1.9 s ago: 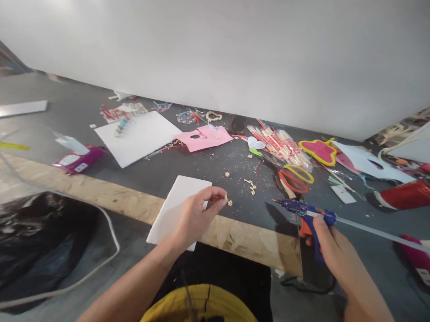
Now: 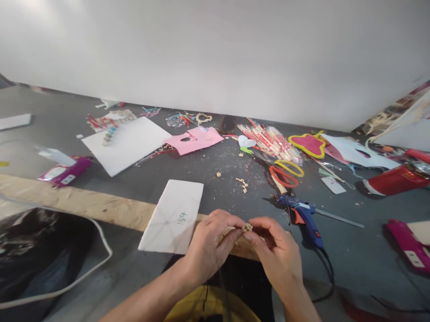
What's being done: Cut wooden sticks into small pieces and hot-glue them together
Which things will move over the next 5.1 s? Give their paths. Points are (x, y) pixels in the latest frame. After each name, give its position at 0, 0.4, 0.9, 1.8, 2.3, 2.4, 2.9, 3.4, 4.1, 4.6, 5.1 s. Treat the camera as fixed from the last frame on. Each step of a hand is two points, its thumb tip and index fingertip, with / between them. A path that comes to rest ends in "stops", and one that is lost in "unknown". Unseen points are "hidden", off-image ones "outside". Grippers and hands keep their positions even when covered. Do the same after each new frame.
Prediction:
small cluster of glued wooden pieces: (247, 228) (242, 229) (242, 228) (243, 230) (244, 232) (244, 232) (244, 234) (243, 238) (245, 233) stops
left hand: (238, 226)/(244, 226) (235, 226)/(241, 226) (234, 226)/(240, 227) (236, 228)/(241, 229) (237, 228)/(243, 232) (237, 228)/(242, 231) (238, 232)/(243, 232) (241, 234)/(237, 219) (239, 229)/(237, 220) (241, 235)/(245, 231) (240, 233)/(245, 233)
right hand: (247, 230)/(247, 226) (248, 232)/(243, 228) (246, 229)/(245, 231) (247, 231)/(246, 229) (246, 235)/(244, 231) (246, 235)/(244, 232) (247, 236)/(245, 233) (245, 241)/(241, 238) (247, 238)/(244, 232) stops

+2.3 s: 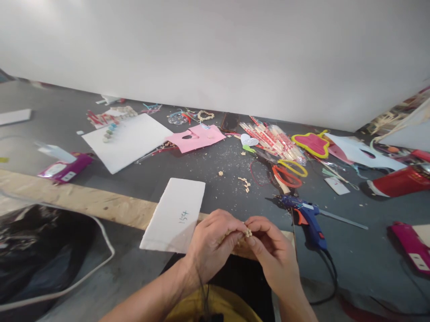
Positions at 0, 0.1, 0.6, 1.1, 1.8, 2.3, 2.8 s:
thin wooden stick: hidden hidden hidden (237, 222) (240, 224) (233, 233) hidden
left hand: (241, 229)/(247, 233) (241, 228)/(246, 232) (242, 233)/(247, 233) (245, 235)/(240, 219) (243, 230)/(240, 221) (245, 236)/(249, 232) (244, 234)/(249, 234)

